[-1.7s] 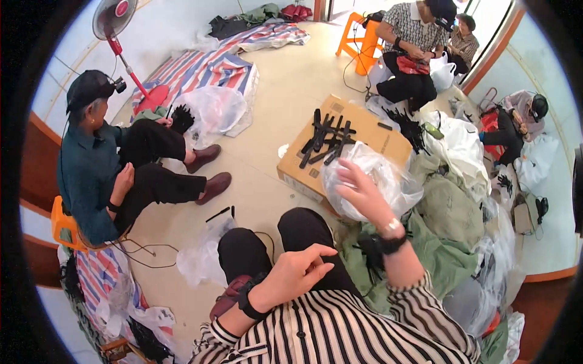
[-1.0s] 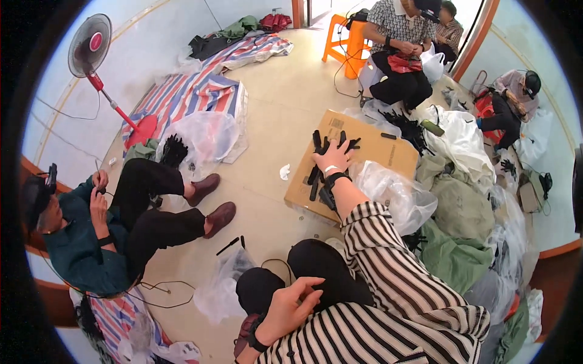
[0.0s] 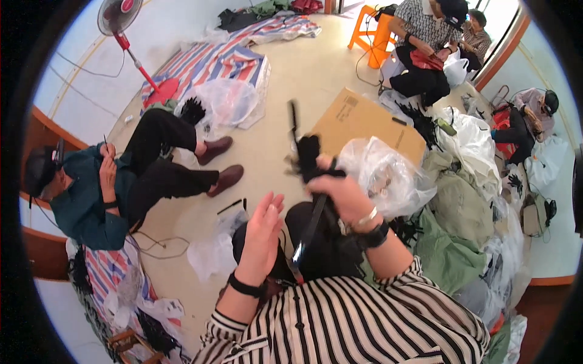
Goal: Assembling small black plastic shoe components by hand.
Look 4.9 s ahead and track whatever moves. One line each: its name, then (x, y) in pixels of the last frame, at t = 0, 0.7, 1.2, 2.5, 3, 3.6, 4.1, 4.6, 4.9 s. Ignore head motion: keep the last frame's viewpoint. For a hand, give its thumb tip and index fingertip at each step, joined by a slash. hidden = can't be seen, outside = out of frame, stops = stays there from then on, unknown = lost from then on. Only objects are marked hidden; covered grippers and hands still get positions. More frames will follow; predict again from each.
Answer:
bundle of black straps: (310, 164) (294, 267) (263, 263) (310, 257) (307, 246) (284, 244) (269, 239) (279, 235) (266, 239)
black strap: hidden hidden hidden (386, 185) (318, 238) hidden hidden hidden hidden
left hand: (274, 210)/(273, 195) (293, 238)/(304, 236) (241, 228)/(247, 231) (334, 258)/(335, 260) (324, 246)/(329, 243) (306, 229)/(320, 219) (289, 219)/(295, 215) (304, 220)/(306, 214) (302, 238)/(302, 222)
right hand: (313, 186)/(315, 169) (309, 276)/(301, 255) (318, 274)/(307, 262) (402, 171)/(396, 160) (330, 226)/(324, 217) (338, 217)/(336, 219) (361, 169)/(363, 162) (343, 147)/(341, 147) (393, 172)/(390, 169)

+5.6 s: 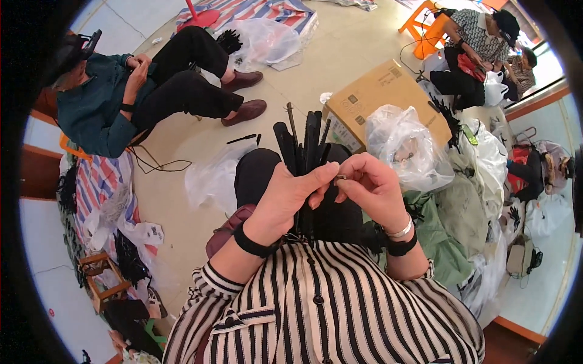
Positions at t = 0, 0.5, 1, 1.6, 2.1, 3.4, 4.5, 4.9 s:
bundle of black straps: (302, 159) (304, 159) (300, 158) (308, 165) (305, 163) (305, 159) (315, 166) (302, 156)
black strap: (324, 141) (325, 155) (321, 154) (339, 164) (330, 158) (336, 169) (340, 160) (341, 160)
small metal buckle: (340, 177) (341, 164) (337, 163) (353, 150) (334, 159) (339, 167) (331, 167) (334, 164)
left hand: (331, 165)/(326, 179) (332, 164)/(334, 169) (328, 163)/(329, 168) (336, 172)/(342, 174) (331, 166)/(336, 170) (335, 183)/(334, 176) (332, 172)/(332, 158) (332, 168)/(337, 157)
right hand: (343, 181)/(345, 173) (349, 160)/(341, 162) (349, 161)/(339, 159) (364, 143)/(355, 150) (344, 156)/(339, 156) (348, 163)/(343, 159) (342, 164)/(344, 155) (348, 163)/(349, 157)

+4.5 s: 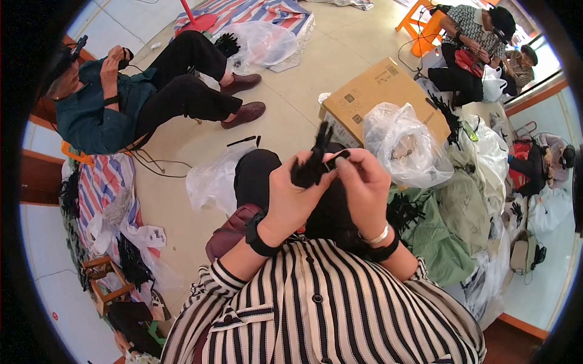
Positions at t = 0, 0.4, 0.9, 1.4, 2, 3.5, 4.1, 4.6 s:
bundle of black straps: (312, 166) (299, 156) (302, 159) (304, 150) (303, 147) (314, 149) (318, 159) (322, 172)
black strap: (336, 159) (337, 159) (333, 160) (337, 157) (336, 156) (340, 162) (337, 165) (348, 176)
left hand: (329, 171)/(328, 157) (328, 167)/(333, 156) (326, 168)/(334, 154) (321, 165)/(334, 154) (326, 161)/(331, 153) (335, 165)/(338, 157) (334, 168)/(339, 159) (337, 186)/(343, 166)
right hand: (338, 163)/(340, 154) (344, 161)/(345, 156) (342, 164)/(344, 159) (349, 156)/(348, 158) (349, 154)/(348, 154) (345, 167)/(346, 163) (344, 176)/(347, 167) (349, 195)/(350, 179)

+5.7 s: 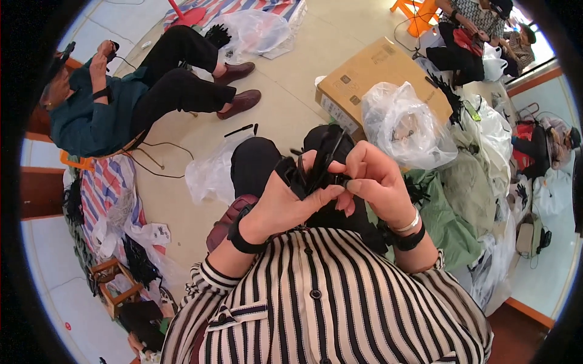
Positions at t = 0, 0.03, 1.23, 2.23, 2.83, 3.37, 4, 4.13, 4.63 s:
bundle of black straps: (310, 173) (310, 174) (318, 185) (343, 181) (350, 163) (299, 134) (306, 136) (307, 135) (312, 138)
black strap: (340, 180) (340, 180) (340, 195) hidden hidden hidden hidden hidden hidden
black strap: hidden hidden hidden hidden (379, 155) (347, 145) (330, 172) (331, 170) (333, 174)
left hand: (338, 189)/(336, 173) (337, 189)/(336, 174) (338, 204)/(344, 191) (363, 199)/(364, 192) (366, 175)/(370, 183) (329, 137)/(336, 141) (335, 157)/(333, 143) (334, 157)/(332, 147) (337, 156)/(336, 151)
right hand: (350, 183)/(353, 173) (350, 182)/(353, 171) (350, 198)/(342, 193) (383, 212)/(383, 206) (383, 155)/(377, 153) (356, 179)/(356, 168) (388, 132)/(386, 127) (388, 128)/(387, 125) (412, 124)/(411, 121)

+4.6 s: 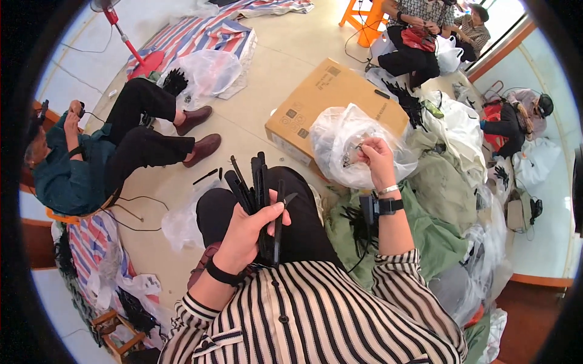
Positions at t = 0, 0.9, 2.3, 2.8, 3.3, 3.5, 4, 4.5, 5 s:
bundle of black straps: (252, 191) (252, 194) (239, 201) (240, 200) (239, 197) (235, 195) (249, 199) (252, 219) (237, 197)
black strap: (279, 221) (279, 219) (268, 208) (267, 207) (267, 206) (264, 210) (271, 195) (271, 196) (272, 188)
small metal buckle: (360, 147) (330, 171) (272, 191) (270, 191) (268, 192) hidden hidden hidden (268, 190)
left hand: (279, 204)/(279, 198) (283, 209)/(281, 200) (269, 207)/(270, 203) (270, 205)/(272, 202) (263, 198)/(268, 196) (262, 199)/(268, 198) (272, 208)/(266, 195) (268, 208)/(260, 193) (266, 199)/(265, 183)
right hand: (365, 145)/(363, 142) (339, 163)/(328, 154) (276, 180)/(271, 183) (276, 181)/(267, 180) (274, 189)/(262, 184) (274, 194)/(264, 188) (280, 194)/(275, 189) (274, 196)/(272, 189) (280, 188)/(280, 183)

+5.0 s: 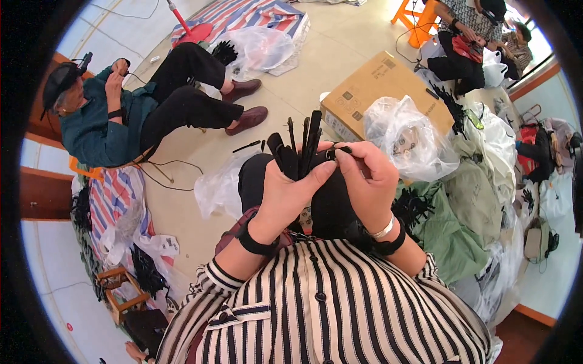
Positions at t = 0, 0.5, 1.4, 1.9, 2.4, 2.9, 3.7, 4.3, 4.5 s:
bundle of black straps: (298, 157) (295, 159) (301, 148) (304, 143) (303, 141) (300, 139) stops
small metal buckle: (331, 155) (324, 157) (323, 166) hidden hidden hidden hidden hidden hidden
left hand: (328, 163)/(328, 147) (322, 167)/(326, 152) (319, 168)/(326, 159) (325, 163)/(329, 155) (327, 159)/(333, 153) (331, 160)/(334, 153) (330, 156)/(329, 148) (332, 160)/(329, 152) (332, 162)/(330, 156)
right hand: (343, 154)/(344, 149) (336, 161)/(335, 153) (348, 155)/(341, 153) (353, 151)/(347, 151) (355, 151)/(347, 150) (360, 148)/(352, 148) (358, 145)/(350, 145) stops

